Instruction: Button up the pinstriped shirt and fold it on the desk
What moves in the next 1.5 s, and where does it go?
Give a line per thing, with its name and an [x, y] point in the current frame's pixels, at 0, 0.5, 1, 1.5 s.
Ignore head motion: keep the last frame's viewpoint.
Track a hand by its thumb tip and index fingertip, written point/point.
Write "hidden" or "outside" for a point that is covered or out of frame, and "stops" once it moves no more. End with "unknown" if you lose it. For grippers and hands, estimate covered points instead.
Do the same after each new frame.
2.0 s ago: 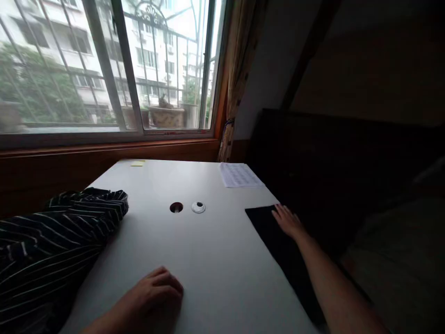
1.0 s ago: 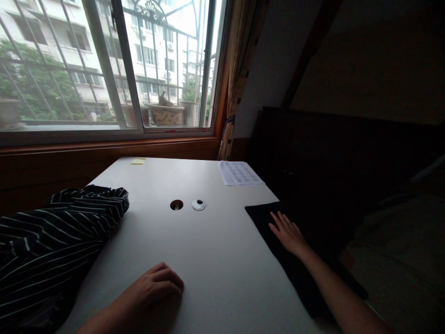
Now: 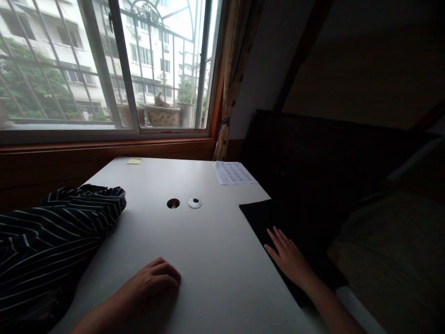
left hand: [174, 294]/[179, 295] [173, 292]/[179, 294] [174, 290]/[179, 293] [80, 245]/[80, 222]
right hand: [265, 247]/[268, 231] [279, 245]/[276, 233] [252, 244]/[251, 229] [216, 259]/[212, 239]

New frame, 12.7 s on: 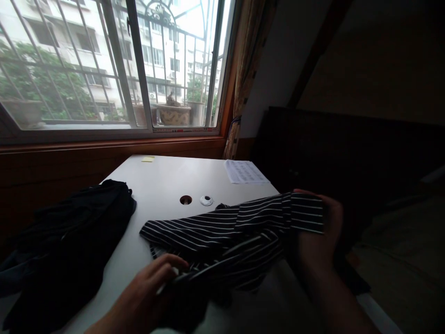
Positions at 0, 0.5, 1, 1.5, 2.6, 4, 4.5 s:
black pinstriped shirt: [229, 243] [175, 212] [158, 251] [170, 259] [190, 251] [194, 240] [200, 263]
right hand: [297, 204]/[312, 195] [249, 163]/[247, 155] [211, 258]/[209, 235] [223, 265]/[222, 261] [226, 205]/[222, 202] [285, 149]/[285, 152] [235, 197]/[231, 186]

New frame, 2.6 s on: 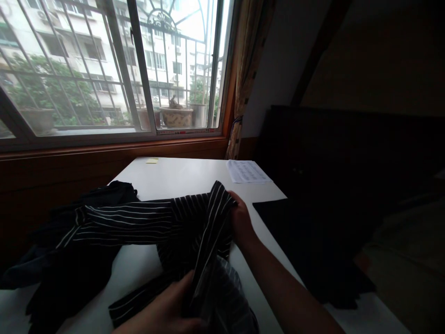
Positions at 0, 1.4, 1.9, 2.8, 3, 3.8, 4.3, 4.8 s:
black pinstriped shirt: [191, 246] [194, 236] [201, 258] [197, 258] [198, 258] [195, 252] [194, 243] [194, 244]
left hand: [198, 321]/[202, 269] [114, 142]/[115, 144] [162, 198]/[167, 188] [174, 254]/[181, 236] [169, 258]/[177, 236] [184, 207]/[184, 198] [176, 209]/[174, 199] [176, 208]/[174, 200]
right hand: [225, 203]/[222, 200] [282, 148]/[282, 150] [236, 195]/[232, 185] [213, 235]/[212, 220] [213, 224]/[214, 212] [212, 207]/[213, 199] [217, 208]/[217, 200] [217, 207]/[217, 202]

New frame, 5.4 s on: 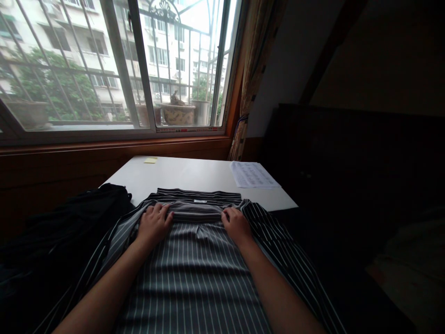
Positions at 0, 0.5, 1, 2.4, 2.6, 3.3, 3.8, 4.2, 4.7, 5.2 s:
black pinstriped shirt: [193, 262] [194, 265] [195, 265] [199, 265] [198, 264] [200, 265] [200, 266] stops
left hand: [171, 214]/[170, 206] [153, 208]/[151, 203] [150, 208]/[148, 202] [145, 200]/[146, 193] [145, 199]/[146, 193] [146, 199]/[145, 198] stops
right hand: [224, 213]/[223, 215] [239, 210]/[236, 206] [249, 206]/[244, 206] [250, 210]/[247, 208] [252, 203]/[250, 202] [255, 197]/[255, 196] [255, 198]/[255, 197] [254, 198]/[257, 200] [254, 199]/[256, 197] [251, 206]/[252, 199]

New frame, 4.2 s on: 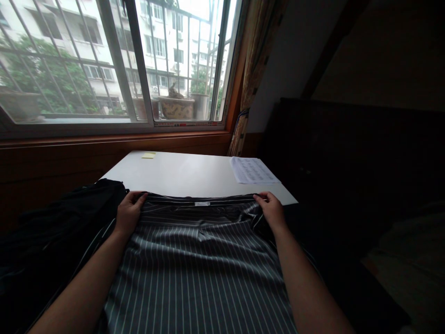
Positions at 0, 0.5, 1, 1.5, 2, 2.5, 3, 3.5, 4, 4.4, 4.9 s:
right hand: [254, 194]/[257, 196] [255, 195]/[257, 192] [251, 201]/[253, 194] [252, 198]/[253, 192] [252, 198]/[249, 193] [252, 199]/[249, 193] [252, 198]/[250, 192] [247, 202]/[248, 186] stops

